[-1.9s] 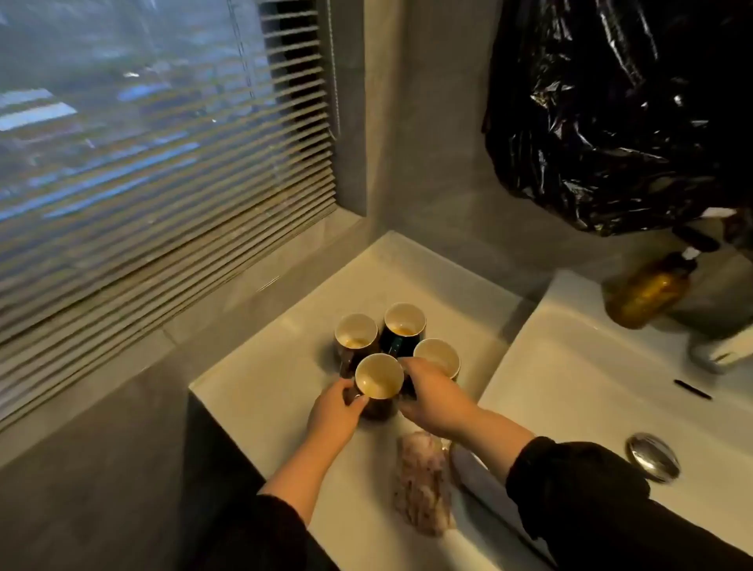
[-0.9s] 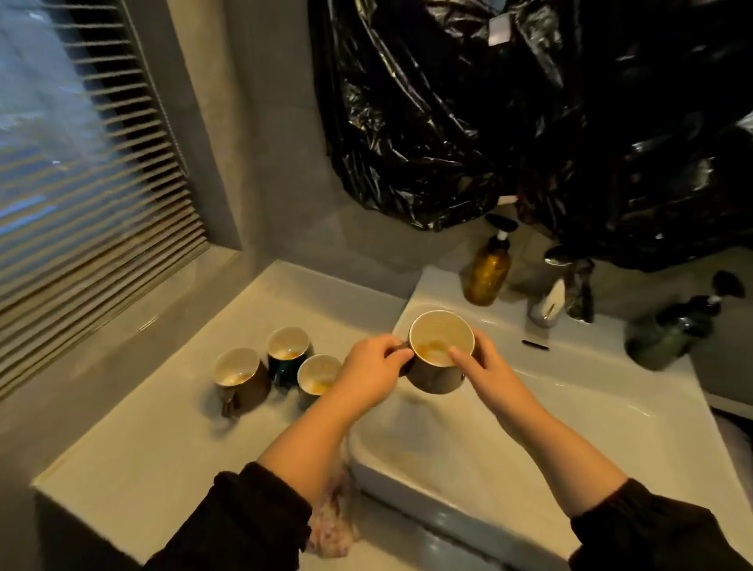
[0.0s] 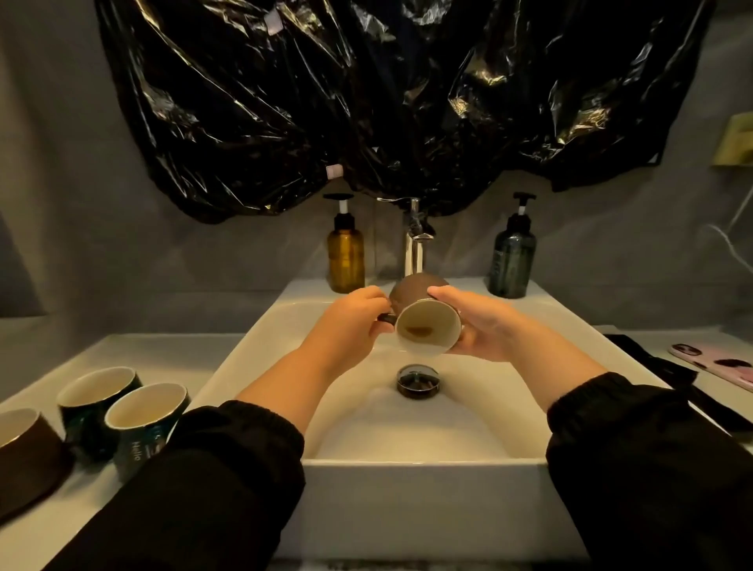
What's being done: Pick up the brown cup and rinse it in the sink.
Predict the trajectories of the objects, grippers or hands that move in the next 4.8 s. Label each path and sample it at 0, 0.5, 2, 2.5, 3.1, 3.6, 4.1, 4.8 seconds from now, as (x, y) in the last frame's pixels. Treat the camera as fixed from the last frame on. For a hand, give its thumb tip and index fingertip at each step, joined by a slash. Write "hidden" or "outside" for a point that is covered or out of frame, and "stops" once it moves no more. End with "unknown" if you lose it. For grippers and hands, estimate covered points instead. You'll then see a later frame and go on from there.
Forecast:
brown ceramic cup: (424, 313) (428, 294) (386, 294) (385, 290) (386, 292) (401, 303) (432, 304) (447, 310)
chrome faucet lever: (407, 204) (407, 204) (401, 202) (398, 195) (403, 185) (413, 198) stops
left hand: (388, 322)/(393, 313) (385, 346)/(388, 327) (359, 272)/(365, 292) (356, 270)/(365, 286) (359, 272)/(369, 289) (374, 278)/(381, 297) (390, 288)/(400, 300) (405, 292)/(419, 299)
right hand: (423, 292)/(426, 304) (427, 314)/(439, 267) (383, 206)/(392, 192) (390, 191)/(395, 194) (390, 181)/(402, 192) (424, 201)/(431, 189) (445, 279)/(438, 298) (450, 287)/(444, 307)

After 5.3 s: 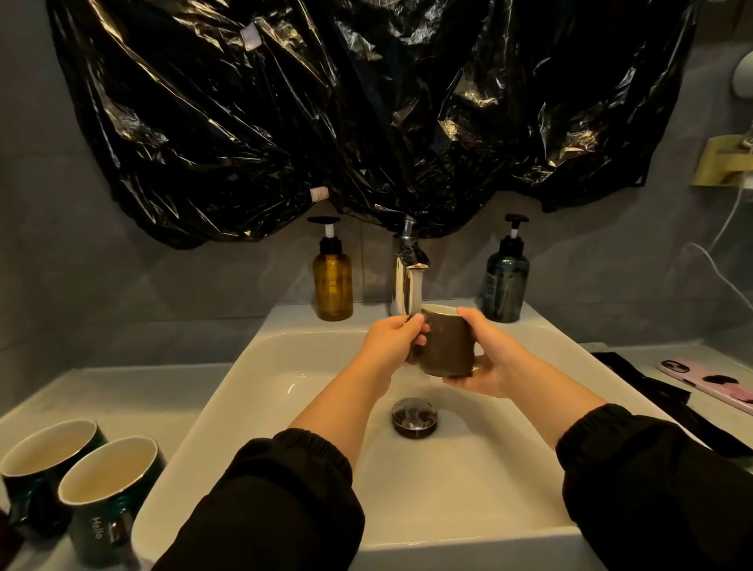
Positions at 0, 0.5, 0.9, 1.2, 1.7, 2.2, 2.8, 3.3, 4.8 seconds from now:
brown ceramic cup: (446, 341) (446, 339) (431, 344) (428, 344) (451, 331) (444, 346) (424, 348) stops
left hand: (419, 314)/(430, 327) (413, 316)/(425, 334) (385, 328)/(397, 339) (380, 329)/(398, 340) (410, 313)/(400, 288) (406, 312)/(411, 301) (390, 315)/(396, 328) (389, 315)/(396, 325) (397, 335)/(396, 353)
right hand: (447, 313)/(448, 336) (461, 304)/(446, 341) (424, 341)/(437, 309) (416, 353)/(432, 299) (450, 312)/(444, 322) (447, 309)/(441, 341) (427, 308)/(425, 337) (433, 303)/(425, 317) (434, 311)/(416, 333)

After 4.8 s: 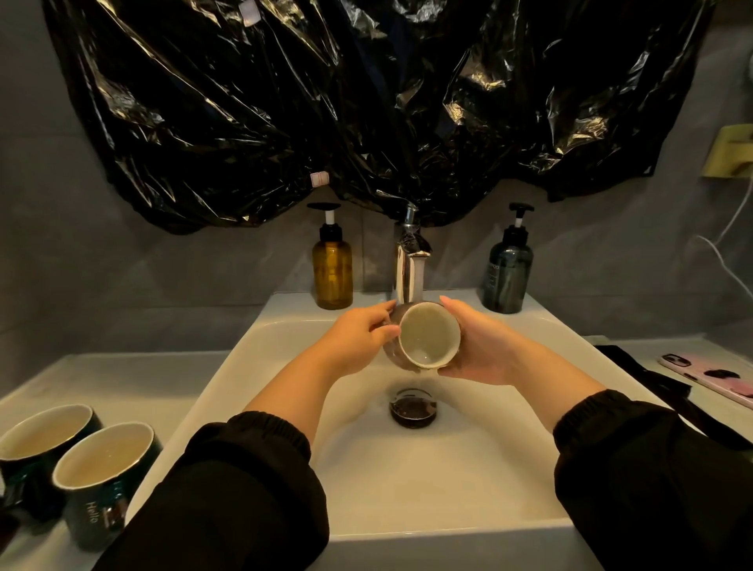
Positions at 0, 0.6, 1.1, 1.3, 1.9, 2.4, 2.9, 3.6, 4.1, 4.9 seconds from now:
brown ceramic cup: (425, 336) (418, 326) (436, 337) (436, 325) (424, 325) (422, 327) (431, 327) (424, 307) (422, 308) (424, 314)
left hand: (397, 324)/(396, 342) (377, 312)/(381, 335) (402, 332)/(420, 347) (395, 315)/(409, 321) (387, 324)/(398, 316) (394, 340)/(397, 346) (404, 329)/(402, 342) (398, 334)/(401, 325) (382, 345)/(390, 331) (396, 313)/(410, 329)
right hand: (435, 300)/(417, 322) (429, 304)/(422, 318) (440, 310)/(439, 329) (447, 291)/(434, 315) (437, 323)/(431, 306) (432, 309)/(436, 313) (440, 288)/(423, 320) (415, 321)/(439, 278) (414, 308)/(438, 276) (406, 211)/(406, 177)

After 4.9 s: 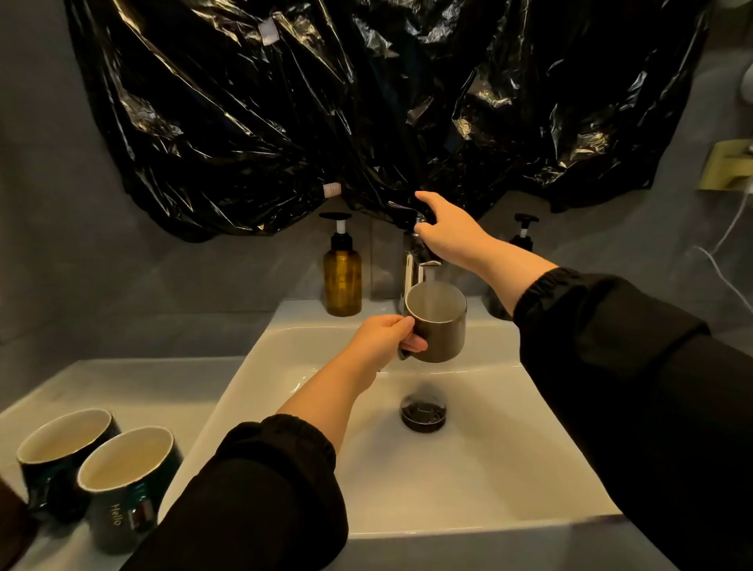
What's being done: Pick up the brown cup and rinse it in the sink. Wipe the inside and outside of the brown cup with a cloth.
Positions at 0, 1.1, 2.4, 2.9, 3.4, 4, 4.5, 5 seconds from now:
brown ceramic cup: (435, 321) (339, 365) (334, 373) (406, 356) (410, 361) (426, 366) (420, 360) (426, 373)
pink patterned cloth: hidden outside (428, 399) (419, 341) (419, 342) (432, 329) (442, 353) (430, 340)
chrome faucet lever: (415, 213) (410, 228) stops
left hand: (407, 320)/(422, 336) (313, 396)/(315, 390) (293, 332)/(294, 369) (376, 322)/(389, 339) (387, 320)/(393, 346) (400, 318)/(412, 342) (393, 319)/(406, 343) (396, 325)/(406, 354)
right hand: (417, 221)/(416, 189) (413, 422)/(410, 381) (432, 366)/(421, 376) (414, 328)/(406, 323) (419, 350)/(414, 343) (437, 356)/(422, 316) (435, 353)/(431, 335) (429, 347)/(420, 333)

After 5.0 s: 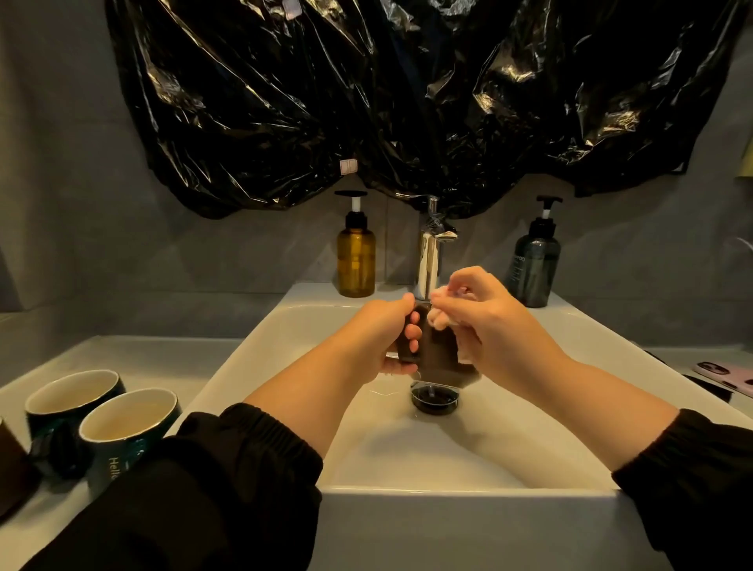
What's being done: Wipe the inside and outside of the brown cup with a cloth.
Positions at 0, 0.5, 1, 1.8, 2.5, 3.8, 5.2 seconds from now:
brown ceramic cup: (439, 345) (423, 322) (432, 317) (432, 313) (434, 296) (441, 289) (412, 277)
pink patterned cloth: (445, 312) (431, 321) (459, 299) (433, 291) (456, 276) (470, 267) (427, 291)
left hand: (409, 295)/(418, 323) (383, 288)/(400, 308) (379, 292)/(395, 306) (386, 280)/(403, 300) (382, 275)/(399, 292) (380, 272)/(393, 287) (366, 266)/(379, 281)
right hand: (443, 316)/(434, 303) (444, 341)/(427, 330) (470, 309)/(451, 298) (434, 296)/(427, 288) (450, 284)/(447, 258) (477, 263)/(464, 249) (432, 304)/(421, 293)

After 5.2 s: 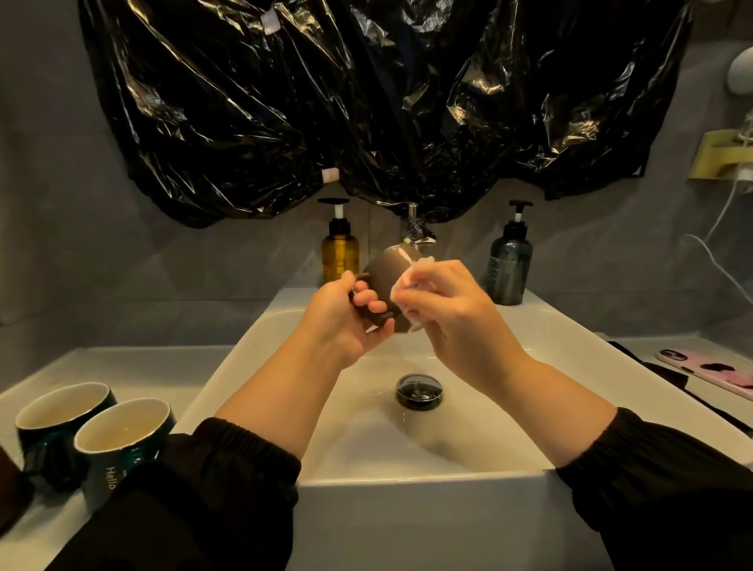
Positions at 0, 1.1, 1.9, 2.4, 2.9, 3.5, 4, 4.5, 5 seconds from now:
brown ceramic cup: (394, 283) (386, 279) (389, 257) (379, 253) (380, 269) (368, 256) (387, 267) (404, 269) (430, 301)
pink patterned cloth: (408, 294) (413, 272) (425, 336) (421, 299) (423, 290) (411, 312) (434, 265) (462, 296) (476, 315)
left hand: (350, 273)/(363, 287) (334, 284)/(349, 289) (330, 274)/(348, 277) (326, 278)/(343, 280) (327, 289)/(345, 285) (323, 289)/(335, 279) (337, 288)/(355, 284) (352, 263)/(353, 291) (375, 278)/(373, 311)
right hand: (413, 307)/(402, 297) (422, 273)/(416, 260) (420, 293)/(410, 304) (411, 281)/(409, 273) (430, 277)/(421, 277) (400, 303)/(403, 295) (437, 259)/(435, 237) (464, 250)/(449, 243) (460, 267)/(446, 269)

